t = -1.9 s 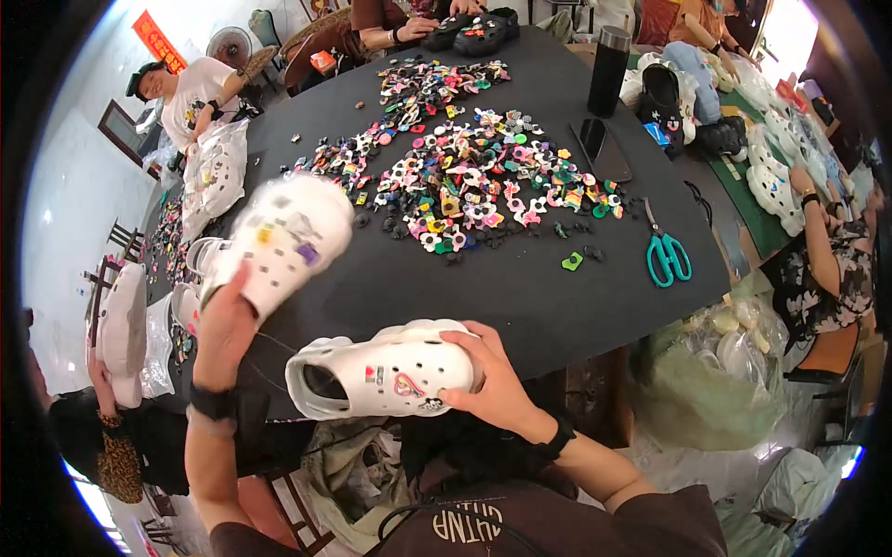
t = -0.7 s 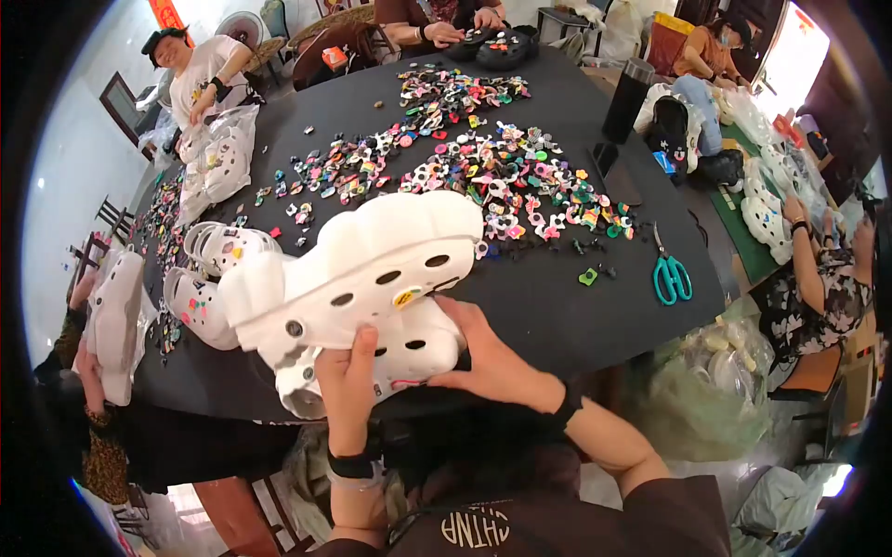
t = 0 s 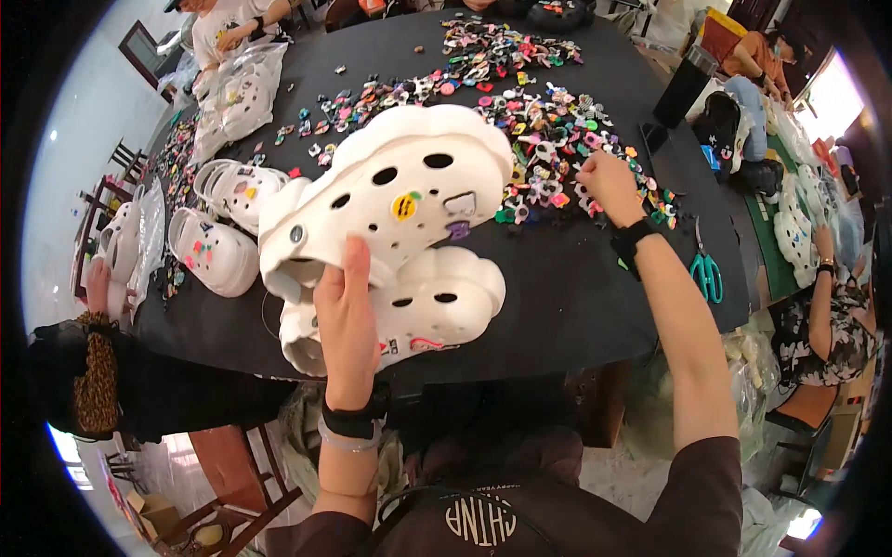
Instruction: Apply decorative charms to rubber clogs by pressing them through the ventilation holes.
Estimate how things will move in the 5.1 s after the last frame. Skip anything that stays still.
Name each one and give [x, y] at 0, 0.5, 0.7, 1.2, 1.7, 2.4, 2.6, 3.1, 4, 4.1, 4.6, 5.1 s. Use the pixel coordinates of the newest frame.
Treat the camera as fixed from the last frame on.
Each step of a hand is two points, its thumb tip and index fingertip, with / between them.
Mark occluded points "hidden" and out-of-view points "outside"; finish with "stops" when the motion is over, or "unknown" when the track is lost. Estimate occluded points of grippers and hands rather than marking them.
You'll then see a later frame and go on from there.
white clog with purple bow and yellow charms: [386, 199] [379, 210] [387, 234] [365, 247] [371, 239] [388, 272] [385, 280] [380, 282] [368, 282] [369, 286] [372, 296] [357, 287]
small red and white charm: [581, 173] [556, 289] [482, 306] [415, 298] [409, 297] [392, 341] [395, 343] [393, 349] [405, 353] [408, 359] [408, 361] [390, 346]
left hand: [352, 241]/[371, 231] [353, 259]/[389, 259] [411, 307]/[399, 274] [410, 313]/[401, 304] [394, 307]/[394, 299] [397, 348]/[375, 327] [398, 347]/[383, 336] [393, 352]/[379, 331] [395, 358]/[387, 335] [397, 364]/[388, 338] [398, 366]/[392, 347] [392, 358]/[379, 333]
right hand: [580, 176]/[588, 175] [566, 299]/[555, 275] [482, 317]/[485, 301] [428, 316]/[428, 303] [421, 309]/[426, 298] [424, 355]/[414, 336] [428, 356]/[417, 340] [417, 355]/[405, 340] [418, 354]/[421, 341] [420, 360]/[424, 348] [418, 364]/[424, 350] [406, 344]/[421, 338]

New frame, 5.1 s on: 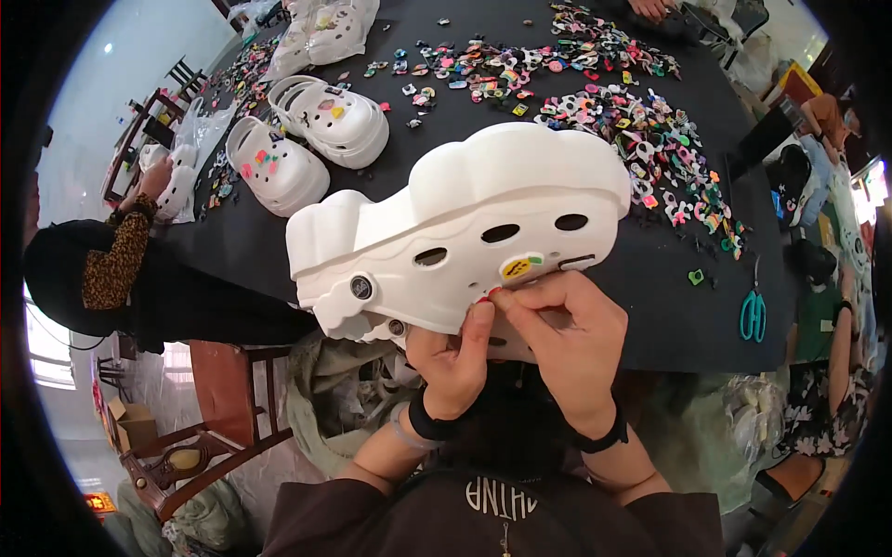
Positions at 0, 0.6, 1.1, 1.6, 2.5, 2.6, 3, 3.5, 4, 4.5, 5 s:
white clog with purple bow and yellow charms: [460, 227] [441, 229] [478, 235] [471, 248] [465, 233] [464, 231] [459, 244] [460, 252] [480, 285] [462, 284] [413, 243]
small red and white charm: [486, 298] [490, 309] [494, 320] [523, 320] hidden hidden hidden hidden hidden hidden hidden
left hand: [481, 312]/[470, 282] [448, 310]/[441, 278] [480, 321]/[477, 293] [510, 328]/[508, 298] [515, 307]/[496, 276] [513, 301]/[493, 274] [495, 311]/[482, 289] [482, 323]/[476, 299] [511, 337]/[491, 309] [495, 349]/[493, 321] [449, 306]/[456, 288]
right hand: [504, 299]/[523, 296] [496, 332]/[493, 303] [528, 307]/[591, 266] [548, 303]/[562, 203] [561, 306]/[581, 232] [550, 320]/[592, 237] [516, 314]/[514, 303] [486, 328]/[493, 319] [498, 309]/[504, 306] [499, 329]/[495, 308] [481, 328]/[478, 306]

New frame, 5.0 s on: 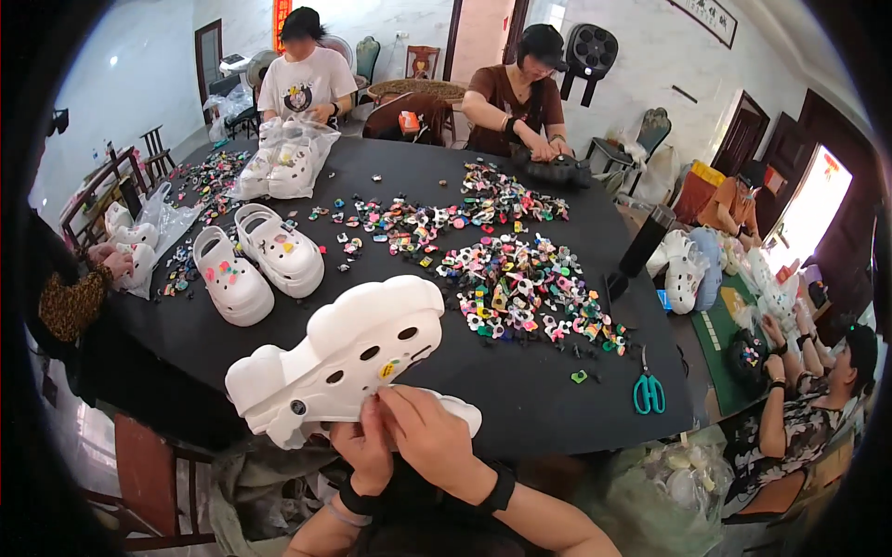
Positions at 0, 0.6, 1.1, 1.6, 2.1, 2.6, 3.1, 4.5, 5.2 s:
white clog with purple bow and yellow charms: [339, 359] [366, 317] [394, 310] stops
white clog with baseball and I love cats charms: [446, 414] [446, 414] [446, 414] [386, 378] [414, 408] [422, 397] [427, 393] [449, 396] [441, 401]
small red and white charm: hidden [359, 334] [377, 317] [393, 302] [406, 289] stops
small pink and black cartoon charm: hidden hidden hidden hidden hidden hidden [578, 347] [474, 426] [464, 426]
left hand: [366, 402]/[371, 390] [339, 315]/[362, 322] [308, 295]/[328, 283] [385, 409]/[378, 395] [423, 419]/[417, 406] [406, 430]/[392, 418] [422, 422]/[410, 412] [443, 416]/[442, 415] [447, 421]/[444, 426]
right hand: [390, 416]/[387, 398] [432, 363]/[429, 353] [482, 297]/[471, 294] [437, 395]/[480, 342] [486, 376]/[487, 358] [485, 396]/[478, 374] [580, 362]/[584, 346] [471, 432]/[479, 421] [468, 432]/[473, 422]

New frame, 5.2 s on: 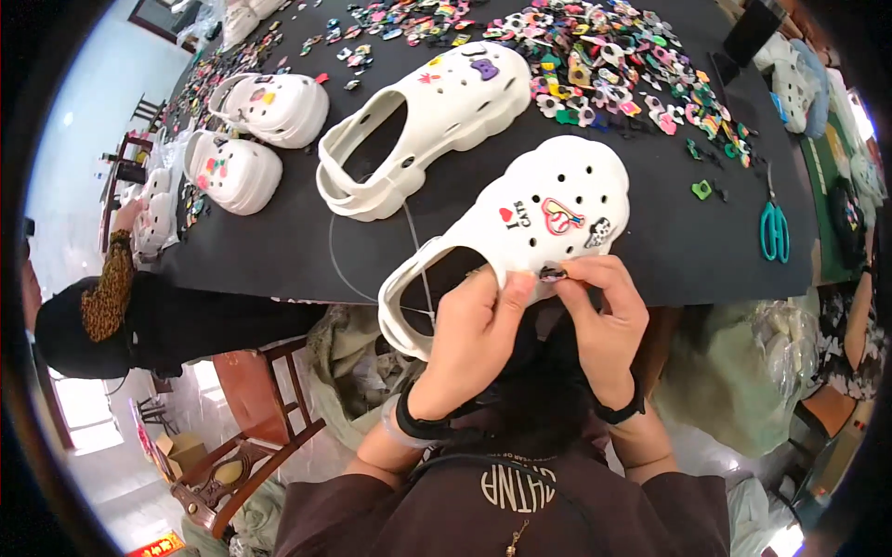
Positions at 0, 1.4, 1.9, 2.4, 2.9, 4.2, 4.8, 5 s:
white clog with baseball and I love cats charms: [513, 240] [503, 258] [514, 242] [514, 240] [510, 244] [519, 260] [510, 270] [513, 269]
left hand: [525, 274]/[522, 277] [524, 309]/[515, 295] [521, 299]/[507, 285] [521, 299]/[505, 289] [502, 308]/[495, 295] [513, 280]/[490, 274] [534, 307]/[520, 295] [551, 302]/[530, 294]
right hand: [558, 283]/[565, 269] [533, 332]/[536, 311] [541, 323]/[539, 303] [536, 317]/[539, 289] [534, 334]/[535, 307] [533, 277]/[527, 212] [551, 297]/[544, 232] [564, 287]/[563, 225]

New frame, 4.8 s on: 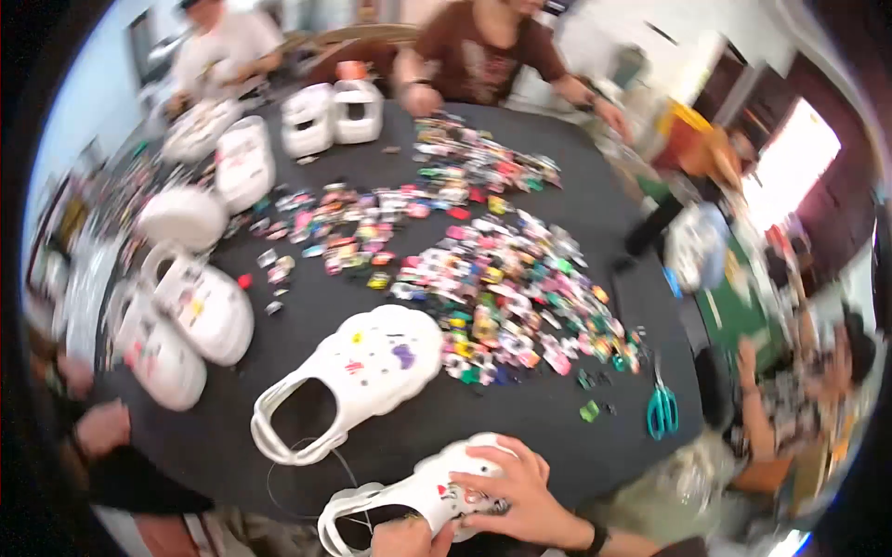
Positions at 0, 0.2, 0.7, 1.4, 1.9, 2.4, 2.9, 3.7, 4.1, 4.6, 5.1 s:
white clog with purple bow and yellow charms: [351, 379] [351, 379] [351, 379] [351, 379] [351, 379] [351, 379] [351, 379] [405, 454] [473, 473] [475, 474] [499, 485]
white clog with baseball and I love cats charms: [425, 499] [427, 498] [414, 486] [407, 467] [415, 479] [408, 473] [451, 449] [507, 448] [555, 443] [560, 447] [589, 447]
small red and white charm: [354, 368] [354, 368] [354, 368] [354, 368] [354, 368] [354, 368] [354, 368] [405, 418] [480, 449] [489, 449] [532, 484]
small pink and black cartoon charm: hidden hidden hidden hidden [448, 506] [441, 501] [495, 456] [548, 429] [592, 418] [596, 431] [623, 452]
left hand: [449, 525]/[436, 516] [463, 521]/[444, 515] [452, 509]/[437, 496] [444, 507]/[437, 480] [408, 535]/[399, 521] [401, 529]/[388, 519] [453, 515]/[453, 503] [362, 519]/[345, 465] [410, 533]/[397, 493] [446, 518]/[430, 475] [445, 547]/[439, 501]
right hand: [464, 523]/[454, 479] [473, 514]/[469, 473] [458, 501]/[464, 451] [451, 510]/[459, 482] [461, 518]/[465, 505] [449, 514]/[463, 506] [461, 510]/[468, 490] [520, 516]/[560, 443] [590, 482]/[607, 443] [506, 517]/[552, 459] [532, 527]/[552, 501]

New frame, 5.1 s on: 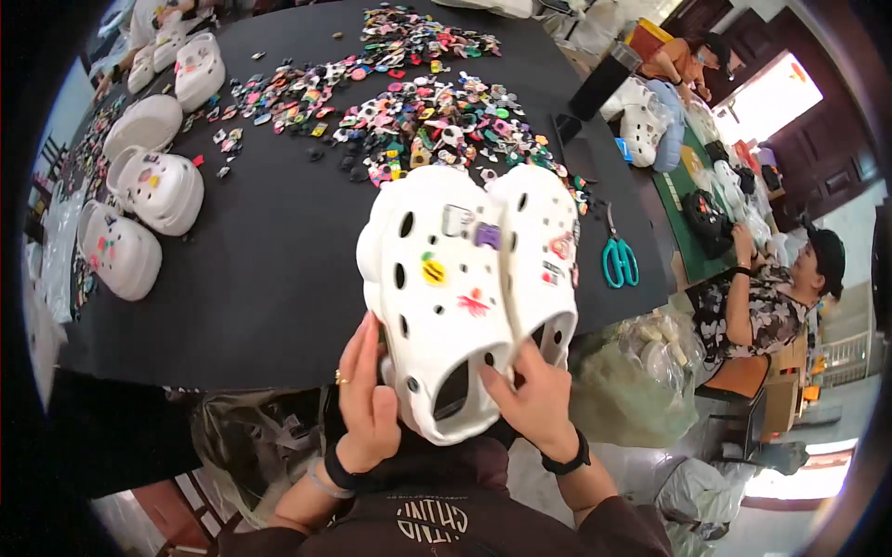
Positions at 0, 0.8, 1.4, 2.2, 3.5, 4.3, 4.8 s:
white clog with purple bow and yellow charms: [435, 299] [705, 211] [662, 183] stops
white clog with baseball and I love cats charms: [537, 272] [705, 260] [676, 224] stops
white clog with pink flower charms: [118, 251] [118, 251] [118, 251] [132, 251] [220, 271] [438, 259] [440, 239]
white clog with yellow triangle charm: [156, 188] [156, 188] [156, 188] [169, 185] [178, 160] [339, 223] [332, 286]
left hand: [381, 382]/[371, 322] [333, 310]/[319, 284] [351, 315]/[335, 287] [137, 192]/[117, 181] [156, 233]/[175, 209] [324, 292]/[268, 257] [291, 380]/[267, 349]
right hand: [484, 370]/[503, 337] [730, 236]/[727, 245] [707, 374]/[738, 364] [423, 314]/[424, 278] [470, 357]/[516, 227] [463, 315]/[487, 254] [501, 320]/[524, 235]

